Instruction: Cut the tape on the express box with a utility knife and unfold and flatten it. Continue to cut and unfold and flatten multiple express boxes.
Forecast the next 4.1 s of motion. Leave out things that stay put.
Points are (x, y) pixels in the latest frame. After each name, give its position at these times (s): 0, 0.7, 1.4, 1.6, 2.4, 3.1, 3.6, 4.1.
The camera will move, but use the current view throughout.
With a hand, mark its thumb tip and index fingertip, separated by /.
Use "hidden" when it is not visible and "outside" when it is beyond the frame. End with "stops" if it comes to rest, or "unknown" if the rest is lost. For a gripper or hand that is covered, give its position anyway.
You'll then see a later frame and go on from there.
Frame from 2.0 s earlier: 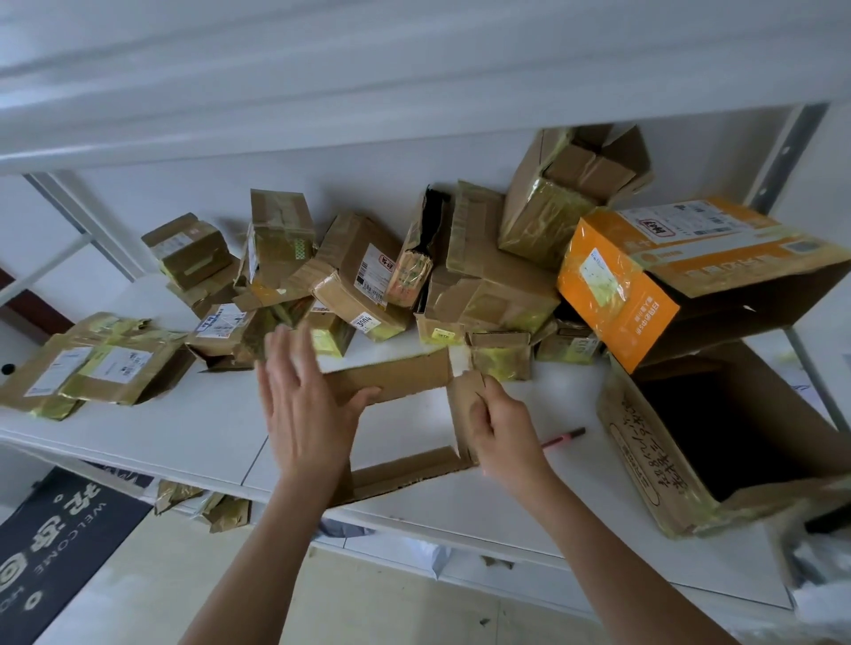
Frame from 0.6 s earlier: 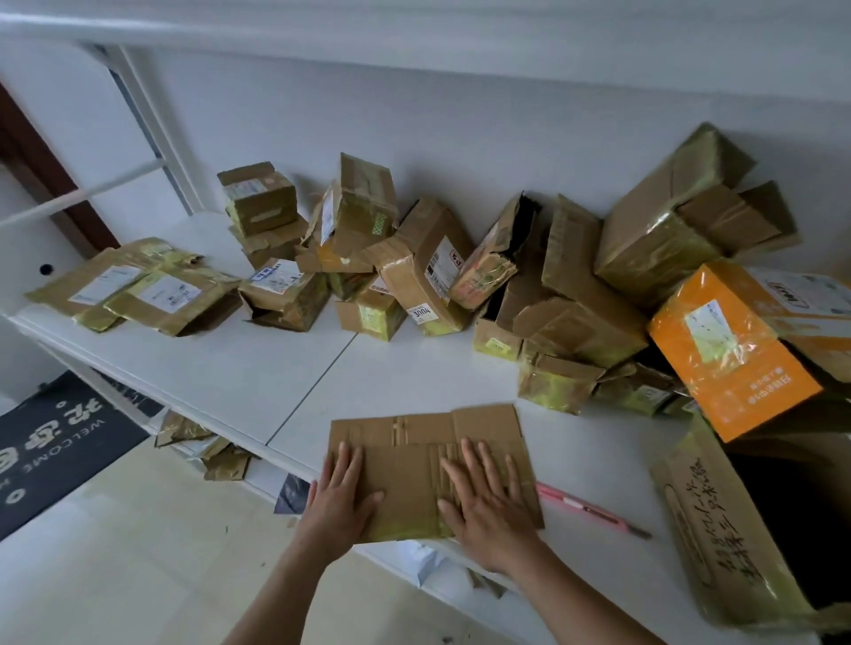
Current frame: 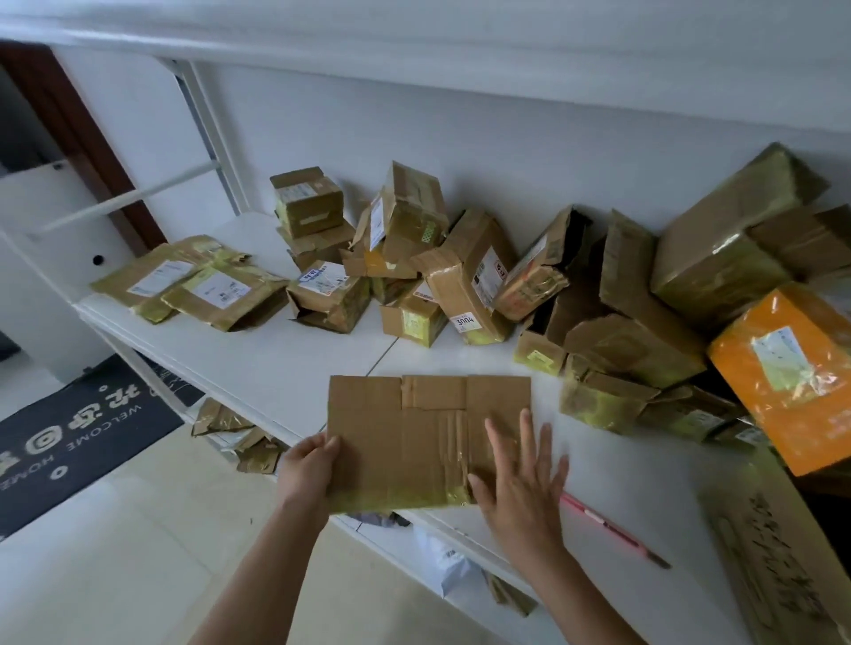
plain brown cardboard box with yellow tape: (423, 442) (12, 273) (26, 220) (53, 235) (58, 225) (159, 253) stops
small cardboard box with red-logo label: (307, 202) (307, 202) (307, 202) (307, 202) (307, 202) (308, 203) (251, 218) (258, 309)
left hand: (337, 442)/(339, 443) (108, 372)/(112, 371) (104, 286)/(100, 278) (131, 289)/(127, 276) (142, 277)/(157, 271) (267, 218)/(278, 195) (220, 214)/(238, 235) (227, 311)/(241, 313)
right hand: (472, 470)/(494, 415) (191, 323)/(208, 281) (174, 261)/(189, 251) (177, 274)/(196, 254) (227, 229)/(241, 209) (282, 221)/(303, 193) (208, 198)/(214, 190) (224, 276)/(253, 287)

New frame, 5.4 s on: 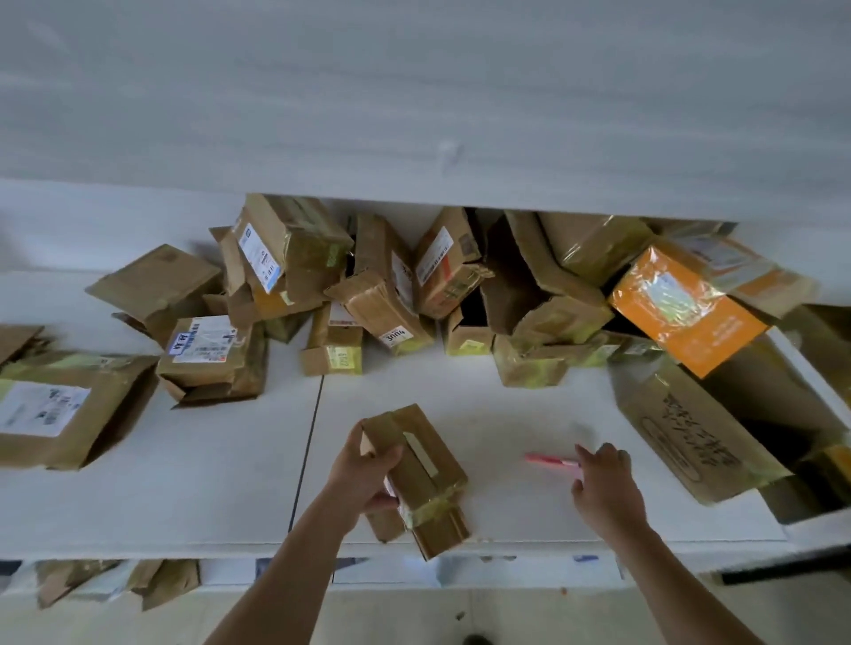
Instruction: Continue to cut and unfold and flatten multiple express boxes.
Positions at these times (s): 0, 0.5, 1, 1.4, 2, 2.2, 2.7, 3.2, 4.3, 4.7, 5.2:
small cardboard box with red-logo label: (414, 476) (463, 479) (458, 483) (457, 484) (456, 482) (461, 480) (475, 461) (478, 460) (469, 461) (461, 465) (452, 470)
pink utility knife: (558, 463) (599, 419) (549, 440) (538, 452) (603, 510) (659, 540) (707, 493) (652, 439) (754, 485) (755, 502) (706, 469)
left hand: (405, 448)/(384, 425) (452, 453)/(415, 430) (444, 459)/(406, 436) (441, 459)/(406, 435) (438, 463)/(404, 432) (435, 464)/(408, 428) (473, 457)/(430, 440) (478, 461)/(445, 419) (479, 449)/(429, 438) (458, 440)/(425, 438) (454, 459)/(435, 421)
right hand: (583, 472)/(577, 447) (513, 411)/(538, 419) (467, 411)/(478, 429) (457, 421)/(473, 436) (492, 476)/(517, 492) (529, 509)/(551, 527) (592, 460)/(593, 470) (544, 418)/(554, 423) (578, 452)/(590, 461) (557, 464)/(561, 473) (544, 443)/(551, 456)

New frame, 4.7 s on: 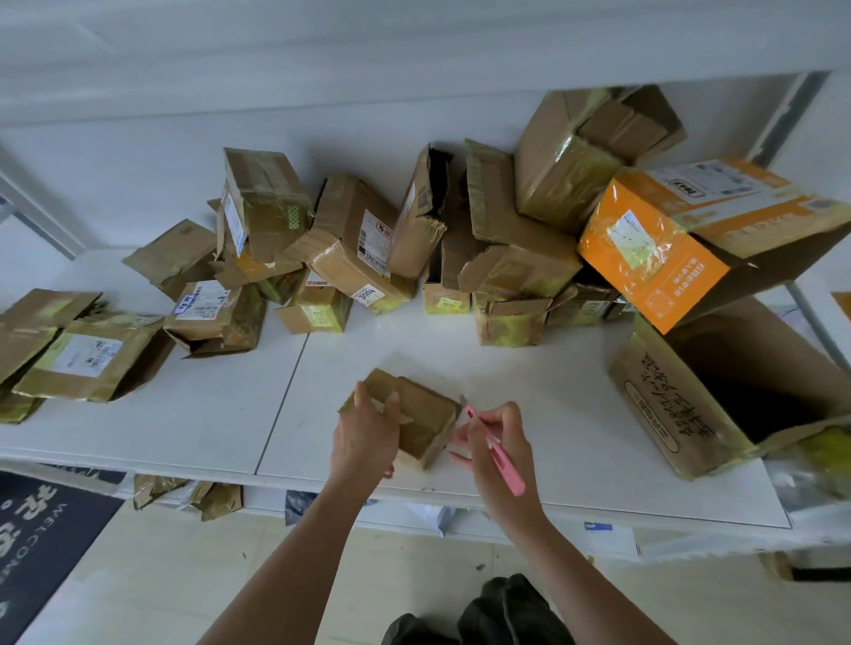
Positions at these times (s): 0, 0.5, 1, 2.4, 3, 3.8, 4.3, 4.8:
small cardboard box with red-logo label: (406, 418) (400, 421) (399, 422) (370, 428) (376, 433) (395, 453) (385, 403) (371, 456)
pink utility knife: (495, 448) (496, 424) (487, 427) (499, 411) stops
left hand: (388, 392)/(367, 390) (392, 411)/(381, 374) (396, 431)/(380, 375) (371, 424)/(352, 395) (360, 434)/(354, 404) (372, 428)/(376, 443) (338, 417)/(343, 376) (298, 473)/(319, 461)
right hand: (473, 419)/(477, 428) (473, 399)/(479, 412) (461, 403)/(467, 417) (375, 413)/(403, 371) (398, 437)/(403, 387) (409, 437)/(425, 395) (440, 374)/(423, 380) (437, 481)/(396, 478)

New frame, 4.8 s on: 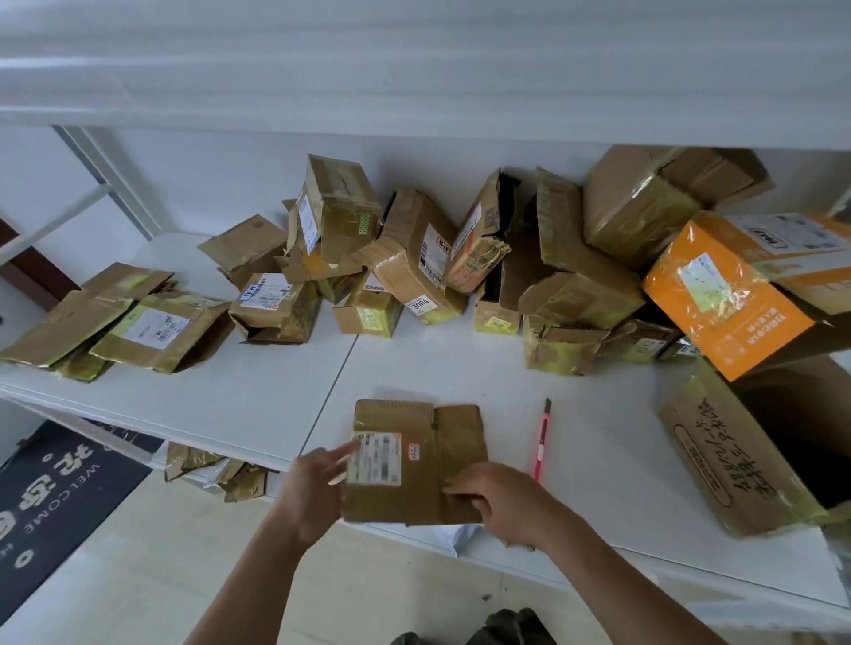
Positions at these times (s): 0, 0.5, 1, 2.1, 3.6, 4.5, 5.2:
small cardboard box with red-logo label: (415, 461) (416, 460) (344, 406) (157, 350) (146, 332) stops
small cardboard box with blue-marked label: (275, 306) (275, 306) (275, 306) (275, 306) (315, 386) (431, 424) (437, 429)
pink utility knife: (541, 442) (541, 442) (541, 442) (541, 442) (541, 442) (541, 442) (523, 453)
left hand: (342, 466)/(362, 458) (369, 473)/(357, 467) (313, 455)/(294, 463) (144, 369)/(118, 354) (261, 353)/(270, 346) (403, 416)/(385, 402) (399, 402)/(406, 387)
right hand: (476, 497)/(435, 487) (432, 488)/(434, 439) (394, 411)/(403, 366) (188, 351)/(191, 328) (307, 352)/(338, 340) (446, 461)/(451, 463) (551, 481)/(545, 456)

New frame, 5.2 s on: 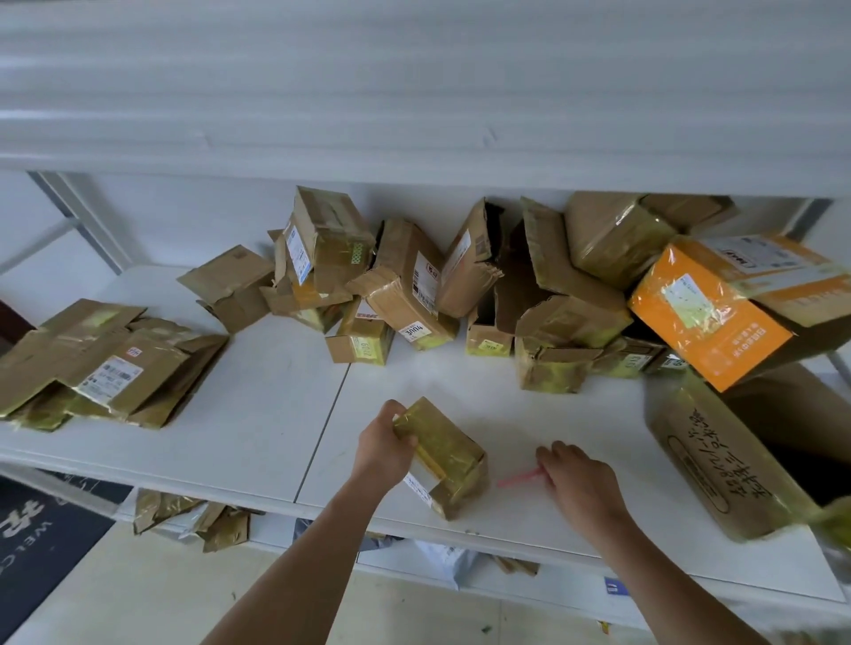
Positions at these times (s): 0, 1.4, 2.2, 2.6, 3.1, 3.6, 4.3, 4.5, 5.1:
small cardboard box with blue-marked label: (439, 456) (434, 460) (427, 458) (431, 456) (435, 456) (458, 452) stops
pink utility knife: (527, 475) (461, 420) (465, 452) (506, 488) (574, 501) (608, 496) (565, 481) (565, 483) (562, 519)
left hand: (403, 432)/(409, 416) (407, 437)/(401, 435) (402, 443)/(405, 445) (399, 451)/(408, 455) (396, 446)/(403, 448) (467, 477)/(442, 410) (469, 477)/(446, 408) (469, 476)/(444, 402) (466, 479)/(443, 420)
right hand: (557, 501)/(550, 477) (428, 417)/(420, 413) (435, 447)/(428, 447) (469, 479)/(460, 477) (518, 484)/(512, 486) (578, 469)/(568, 472) (539, 455)/(535, 456) (536, 454)/(533, 456) (537, 485)/(535, 491)

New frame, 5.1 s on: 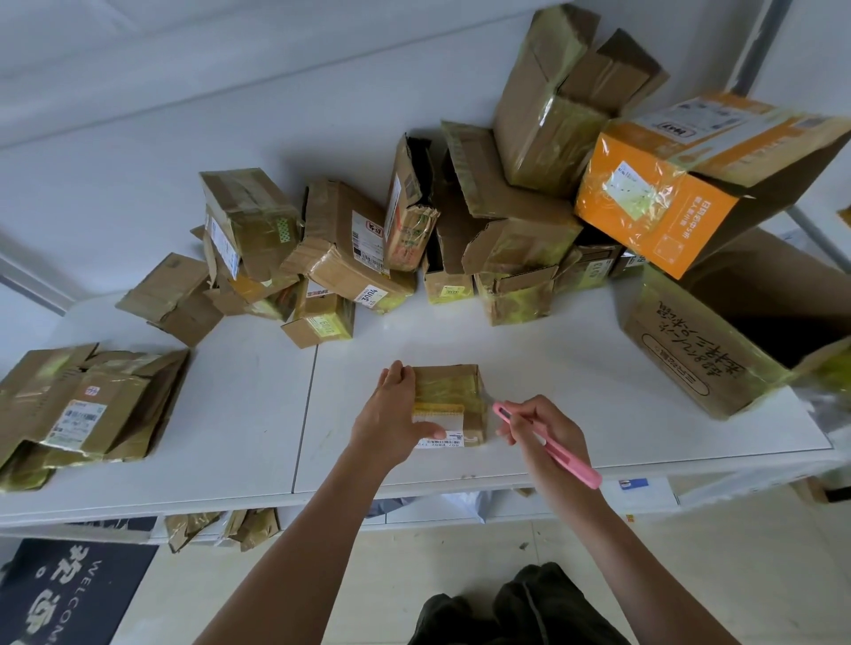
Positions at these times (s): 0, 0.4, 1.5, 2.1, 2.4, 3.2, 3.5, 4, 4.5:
small cardboard box with blue-marked label: (441, 406) (444, 405) (408, 399) (404, 415) stops
pink utility knife: (545, 444) (572, 434) (541, 435) (492, 407) (487, 414) (510, 455) (489, 433) (491, 441) (530, 420)
left hand: (446, 430)/(413, 379) (450, 428)/(418, 379) (396, 381)/(364, 379) (409, 403)/(392, 361) (405, 428)/(389, 364) (405, 424)/(393, 363) (403, 424)/(391, 363) (405, 427)/(391, 365) (409, 416)/(394, 364)
right hand: (513, 419)/(511, 425) (535, 411)/(532, 417) (512, 410)/(507, 409) (462, 382)/(460, 387) (456, 391)/(452, 395) (475, 432)/(472, 441) (456, 409)/(454, 421) (458, 416)/(455, 429) (539, 411)/(521, 388)

